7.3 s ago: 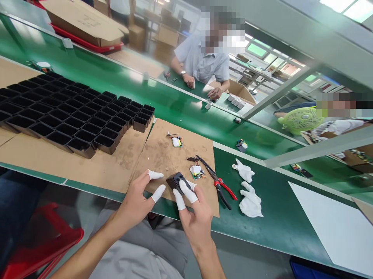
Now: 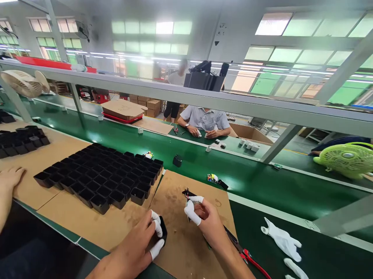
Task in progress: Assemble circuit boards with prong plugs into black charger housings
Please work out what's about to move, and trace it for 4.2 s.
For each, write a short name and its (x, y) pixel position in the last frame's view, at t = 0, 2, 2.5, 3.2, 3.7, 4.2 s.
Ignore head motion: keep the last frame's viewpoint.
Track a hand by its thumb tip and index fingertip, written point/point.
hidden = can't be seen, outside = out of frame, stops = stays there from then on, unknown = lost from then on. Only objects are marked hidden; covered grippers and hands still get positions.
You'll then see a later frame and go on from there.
open black charger housing: (161, 230) (173, 210) (184, 201) (208, 178) (212, 183) (204, 170)
green circuit board with white pad and prong plug: (213, 179) (177, 164) (229, 164) (239, 174) (241, 186) (243, 187)
left hand: (157, 235)/(159, 239) (170, 211)/(169, 197) unknown
right hand: (182, 205)/(184, 200) (176, 164)/(181, 162) (228, 167)/(224, 158) (233, 198)/(247, 164) (238, 205)/(255, 165) (237, 207)/(253, 169)

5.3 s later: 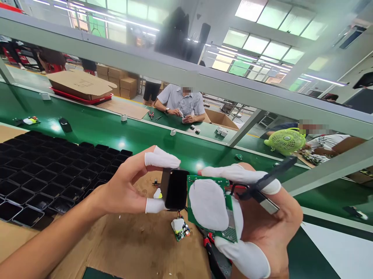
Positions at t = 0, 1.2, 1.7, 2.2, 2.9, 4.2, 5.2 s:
open black charger housing: (174, 189) (117, 272) outside outside outside outside (114, 276)
green circuit board with white pad and prong plug: (210, 205) (124, 275) outside outside outside outside (123, 278)
left hand: (167, 200)/(180, 169) outside/(125, 243) outside/(125, 273) outside outside outside outside/(123, 249)
right hand: (193, 231)/(226, 175) outside/(130, 253) outside unknown

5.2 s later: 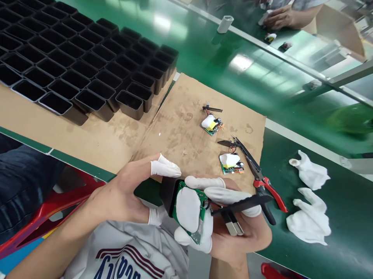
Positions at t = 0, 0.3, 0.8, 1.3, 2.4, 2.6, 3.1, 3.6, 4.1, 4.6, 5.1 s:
open black charger housing: (170, 195) (169, 196) (168, 195) (168, 198) (180, 211) (179, 210) (180, 213) (175, 215) (174, 213) stops
green circuit board with white pad and prong plug: (190, 210) (188, 210) (182, 205) (177, 207) (190, 240) (194, 243) (212, 255) (197, 240) (191, 235) (189, 226) (187, 226)
left hand: (168, 213)/(182, 176) (171, 218)/(182, 176) (171, 220)/(183, 176) (170, 220)/(181, 182) (172, 227)/(190, 198) (172, 226)/(192, 202) (173, 233)/(189, 199) (175, 232)/(191, 199) stops
right hand: (165, 261)/(208, 191) (166, 243)/(198, 196) (165, 224)/(194, 186) (161, 233)/(184, 193) (202, 228)/(197, 212) (198, 239)/(206, 226) outside/(260, 242) (179, 259)/(243, 238) (180, 249)/(226, 237) (175, 252)/(221, 230) (177, 252)/(217, 227)

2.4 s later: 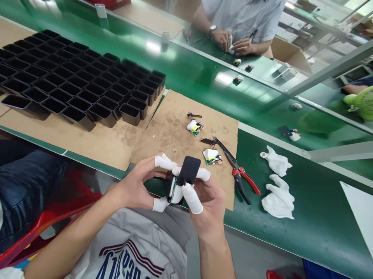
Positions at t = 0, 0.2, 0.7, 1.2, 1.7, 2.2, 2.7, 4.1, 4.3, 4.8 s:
green circuit board with white pad and prong plug: (176, 191) (178, 190) (189, 195) (181, 191) (177, 192) (177, 191) (176, 192) (183, 196) (181, 195) (178, 194)
right hand: (182, 182)/(180, 175) (180, 187)/(185, 180) (175, 216)/(211, 178) (171, 210)/(204, 179) (172, 209)/(195, 181) (169, 216)/(194, 183) (170, 215)/(193, 183) (177, 211)/(204, 184) (175, 210)/(199, 183) (171, 215)/(191, 187)

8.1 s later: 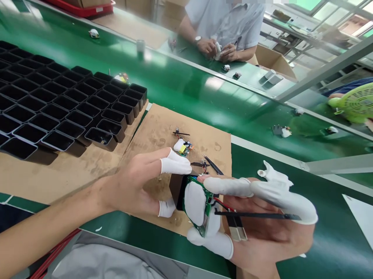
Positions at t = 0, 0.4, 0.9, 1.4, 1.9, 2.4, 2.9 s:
left hand: (175, 203)/(202, 174) (177, 209)/(196, 173) (180, 207)/(196, 177) (183, 210)/(195, 177) (181, 207)/(195, 178) (177, 203)/(194, 177) (181, 209)/(196, 178)
right hand: (182, 229)/(249, 184) (185, 233)/(262, 181) (182, 231)/(255, 182) (181, 222)/(249, 184) (182, 221)/(249, 184) (186, 230)/(239, 186) (180, 228)/(246, 185)

